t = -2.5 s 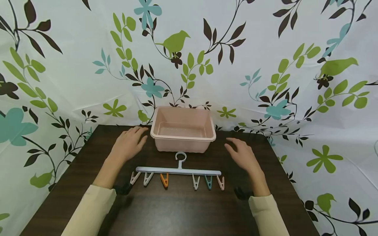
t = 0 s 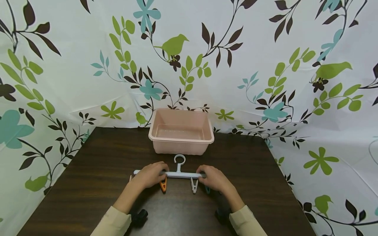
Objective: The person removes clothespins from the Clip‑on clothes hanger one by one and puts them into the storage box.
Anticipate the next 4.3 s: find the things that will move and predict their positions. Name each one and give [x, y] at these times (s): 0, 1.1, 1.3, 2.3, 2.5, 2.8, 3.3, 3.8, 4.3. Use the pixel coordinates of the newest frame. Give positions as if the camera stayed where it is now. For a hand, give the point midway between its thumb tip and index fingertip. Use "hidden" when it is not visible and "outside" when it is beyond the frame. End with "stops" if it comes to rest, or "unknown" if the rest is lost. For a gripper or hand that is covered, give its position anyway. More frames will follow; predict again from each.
white clip-on clothes hanger: [178, 174] [180, 176] [179, 177] [179, 173] [179, 171] [179, 168] [179, 165] [180, 159] [181, 153]
teal clothespin: [207, 189] [208, 190] [208, 190] hidden hidden hidden hidden [211, 162] [213, 156]
white clothespin: [194, 185] [195, 187] [195, 187] [195, 180] [196, 177] [197, 174] [196, 169] [198, 164] [200, 158]
left hand: [165, 177] [171, 176] [173, 178] [176, 179] [176, 177] [176, 173] [175, 169] [176, 164] [177, 157]
right hand: [196, 179] [199, 179] [198, 180] [199, 175] [200, 173] [200, 170] [200, 165] [220, 149] [227, 147]

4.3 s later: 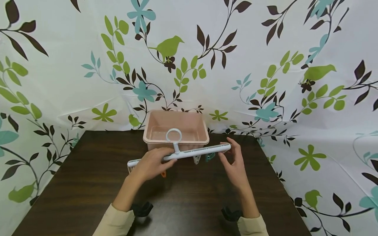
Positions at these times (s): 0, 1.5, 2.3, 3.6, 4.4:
white clip-on clothes hanger: [178, 155] [172, 149] stops
teal clothespin: [210, 157] [205, 149] [205, 148] [203, 147] [205, 151]
white clothespin: [197, 159] [192, 152] stops
left hand: [173, 159] [167, 155] stops

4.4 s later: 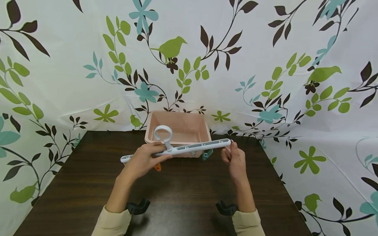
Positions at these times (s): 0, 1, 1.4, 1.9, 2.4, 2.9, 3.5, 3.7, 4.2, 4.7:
white clothespin: [194, 154] [192, 158] [191, 160] [190, 161] [188, 163] [189, 163] [188, 161] [189, 157] [188, 158] [186, 154]
left hand: [168, 156] [166, 162] [165, 165] [165, 165] [165, 164] [166, 163] [164, 160] [164, 161] [163, 162] [160, 158]

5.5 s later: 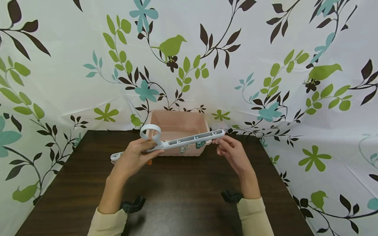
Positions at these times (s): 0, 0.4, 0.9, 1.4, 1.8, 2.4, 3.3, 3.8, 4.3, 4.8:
white clip-on clothes hanger: [165, 145] [164, 145] [162, 144] [161, 142] [161, 142] [160, 142] [159, 142] stops
pink clothespin: [216, 141] [208, 126] [198, 124] hidden hidden hidden hidden hidden hidden hidden
teal clothespin: [200, 144] [199, 143] [197, 142] [196, 141] [196, 141] [195, 140] [194, 139] stops
white clothespin: [184, 149] [183, 149] [181, 147] [180, 147] [180, 147] [179, 146] [178, 145] stops
left hand: [158, 153] [158, 152] [157, 152] [156, 151] [156, 151] [156, 150] [154, 150] stops
right hand: [217, 141] [206, 130] [197, 128] [193, 130] [194, 131] [191, 129] [199, 132] [192, 138] [190, 143] [191, 141]

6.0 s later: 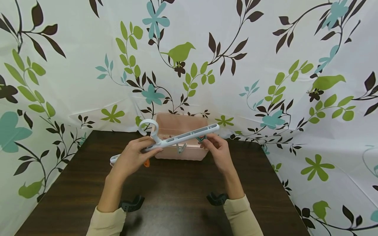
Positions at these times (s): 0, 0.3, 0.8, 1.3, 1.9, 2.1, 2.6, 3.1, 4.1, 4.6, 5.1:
teal clothespin: [201, 139] [203, 138] [204, 137] [204, 136] [204, 136] [203, 136] [204, 135] [208, 133] [199, 118] [196, 115] [190, 129]
right hand: [201, 140] [204, 140] [204, 138] [206, 139] [206, 139] [206, 139] [204, 139] [207, 133] [198, 118] stops

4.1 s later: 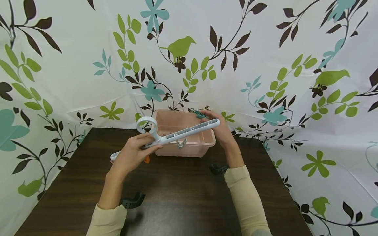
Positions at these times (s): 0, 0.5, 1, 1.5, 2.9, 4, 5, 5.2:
teal clothespin: [200, 115] [196, 112] [190, 127] hidden hidden hidden hidden hidden
right hand: [199, 115] [197, 112] [199, 112] [199, 113] [189, 136] [177, 146] [180, 147] [181, 147]

